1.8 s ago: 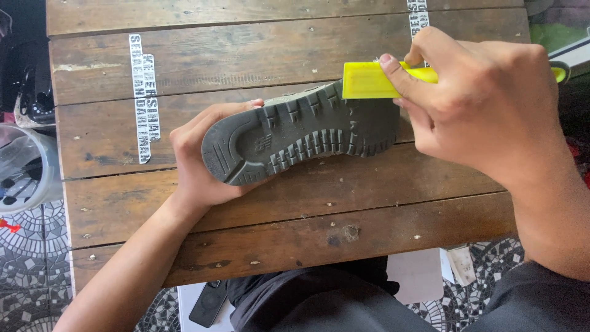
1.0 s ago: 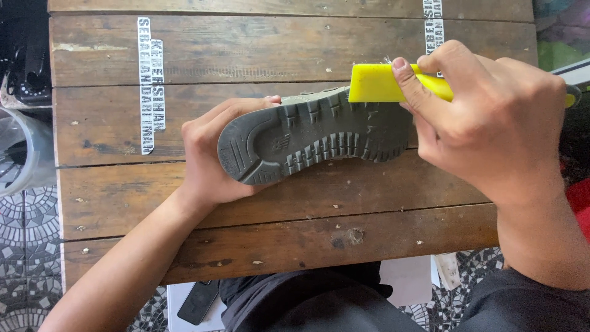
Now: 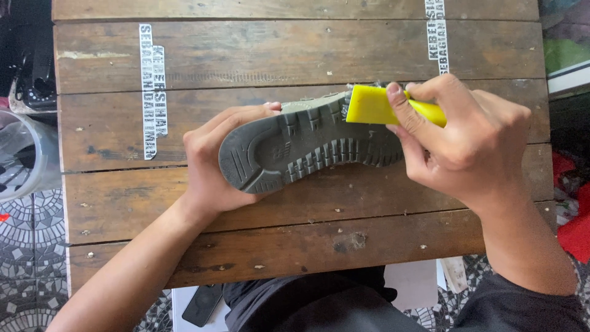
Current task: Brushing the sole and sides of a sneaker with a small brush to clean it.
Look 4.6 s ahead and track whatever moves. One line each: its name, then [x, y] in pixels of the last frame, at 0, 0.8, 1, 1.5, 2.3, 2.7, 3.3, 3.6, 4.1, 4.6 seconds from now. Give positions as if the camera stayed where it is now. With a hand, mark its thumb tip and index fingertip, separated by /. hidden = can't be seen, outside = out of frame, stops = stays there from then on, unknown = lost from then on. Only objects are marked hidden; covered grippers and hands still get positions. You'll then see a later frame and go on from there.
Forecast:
yellow and black scrub brush: [429, 111] [419, 101] [426, 105] [432, 99] [437, 99] [434, 100] [409, 106] [391, 109] [389, 151] [474, 115]
left hand: [284, 160]/[276, 116] [288, 162]/[275, 115] [289, 163]/[275, 114] [291, 165]/[276, 115] [291, 165]/[276, 116] [288, 163]/[277, 117] [294, 163]/[277, 115] [303, 169]/[279, 113] [300, 175]/[279, 121] [302, 175]/[279, 117]
right hand: [402, 107]/[385, 85] [397, 92]/[384, 70] [407, 95]/[385, 74] [414, 91]/[391, 70] [414, 95]/[395, 71] [405, 96]/[391, 73] [391, 92]/[374, 73] [368, 92]/[362, 78] [368, 139]/[348, 125] [441, 123]/[437, 97]

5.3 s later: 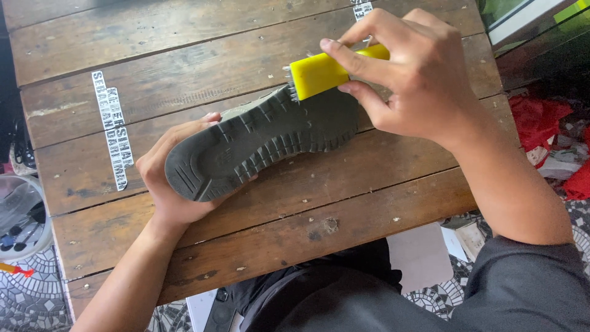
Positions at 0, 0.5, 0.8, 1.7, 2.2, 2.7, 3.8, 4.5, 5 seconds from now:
gray sneaker with dark sole: [264, 135] [262, 139] [263, 140] [299, 173] [303, 176] [266, 138] [246, 144] [256, 137] [258, 139]
yellow and black scrub brush: [361, 61] [337, 77] [378, 61] [407, 65] [410, 69] [406, 58] [274, 90] [348, 113] [322, 109]
left hand: [248, 175]/[214, 127] [234, 168]/[220, 133] [233, 171]/[221, 135] [260, 207]/[264, 218] [262, 215]/[269, 223] [232, 173]/[219, 136] [242, 171]/[210, 129] [232, 173]/[217, 136] [234, 172]/[218, 136]
right hand: [340, 79]/[322, 46] [308, 90]/[288, 75] [359, 83]/[343, 57] [385, 87]/[377, 58] [390, 95]/[374, 68] [372, 84]/[367, 48] [223, 97]/[235, 91] [301, 127]/[321, 126] [268, 120]/[265, 105]

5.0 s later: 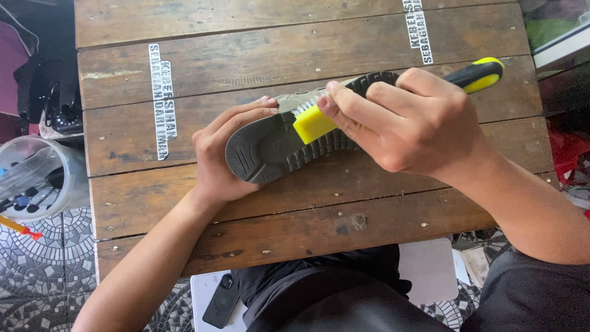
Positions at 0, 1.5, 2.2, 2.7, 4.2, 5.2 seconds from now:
yellow and black scrub brush: [387, 101] [373, 90] [373, 80] [361, 85] [390, 86] [386, 78]
left hand: [284, 154]/[275, 117] [291, 153]/[279, 113] [305, 156]/[276, 101] [304, 155]/[274, 103] [309, 156]/[278, 105] [314, 155]/[281, 105]
right hand: [332, 105]/[331, 91] [317, 88]/[328, 86] [319, 74]/[330, 71] [309, 79]/[318, 74] [328, 87]/[352, 96] [320, 78]/[338, 79]

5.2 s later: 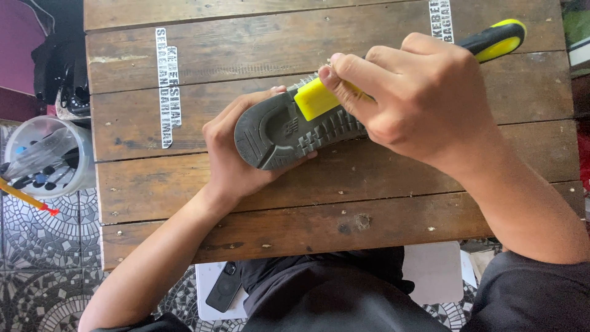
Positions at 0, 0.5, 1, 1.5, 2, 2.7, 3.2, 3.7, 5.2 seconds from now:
yellow and black scrub brush: [398, 72] [380, 86] [383, 89] [440, 98] [380, 127] [449, 142] [381, 120] [394, 164] [400, 131]
left hand: [316, 152]/[284, 98] [315, 157]/[283, 99] [308, 148]/[286, 104] [311, 153]/[281, 101] [299, 150]/[284, 108] [296, 148]/[290, 111] [297, 140]/[285, 101] [295, 145]/[286, 106] [295, 149]/[287, 106]
right hand: [326, 71]/[345, 72] [321, 89]/[340, 81] [327, 86]/[344, 84] [383, 104]/[380, 88] [331, 137]/[338, 117] [398, 144]/[394, 125] [321, 117]/[338, 91] [343, 159]/[345, 145] [346, 136]/[337, 116]

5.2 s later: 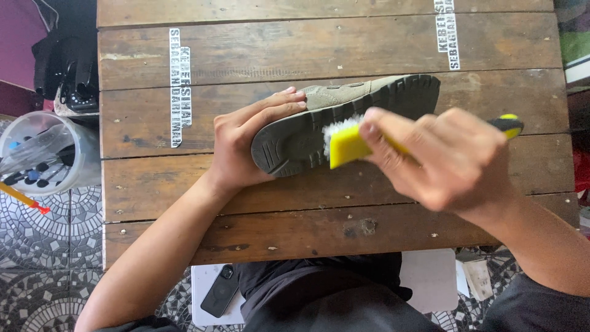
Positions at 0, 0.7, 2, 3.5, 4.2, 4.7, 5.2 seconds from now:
yellow and black scrub brush: [417, 137] [450, 126] [479, 131] [467, 92] [455, 94] [454, 98] [458, 102]
right hand: [361, 141]/[356, 121] [393, 121]/[399, 106] [431, 136]/[426, 127] [411, 89]/[414, 70] [403, 90]/[414, 64] [402, 99]/[413, 68] [407, 94]/[414, 74]

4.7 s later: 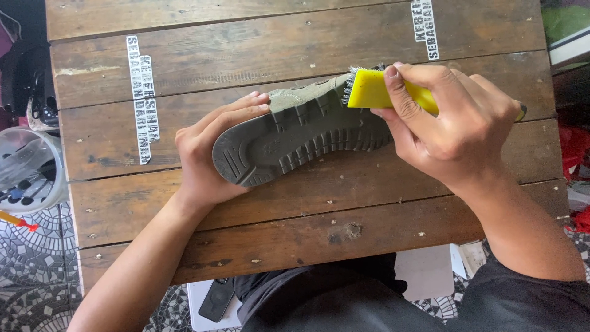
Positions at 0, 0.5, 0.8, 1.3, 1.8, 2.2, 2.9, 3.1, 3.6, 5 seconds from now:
gray sneaker with dark sole: [307, 126] [307, 126] [307, 127] [305, 124] [305, 123] [304, 123] [304, 124] [303, 123] [302, 124] [318, 132]
yellow and black scrub brush: [427, 98] [432, 101] [433, 101] [430, 98] [428, 96] [424, 92] [425, 92] [419, 97] [415, 95] [441, 125]
left hand: [277, 154]/[266, 114] [277, 156]/[267, 113] [278, 155]/[267, 114] [278, 153]/[267, 113] [277, 151]/[266, 112] [276, 149]/[267, 111] [275, 149]/[266, 111] [273, 147]/[266, 110] [276, 151]/[264, 109] [281, 163]/[274, 125]
right hand: [374, 100]/[382, 67] [380, 94]/[383, 74] [385, 94]/[383, 75] [381, 94]/[381, 74] [378, 92]/[381, 70] [377, 90]/[381, 64] [382, 89]/[381, 66] [387, 78]/[381, 76] [374, 83]/[371, 67] [389, 130]/[388, 113]

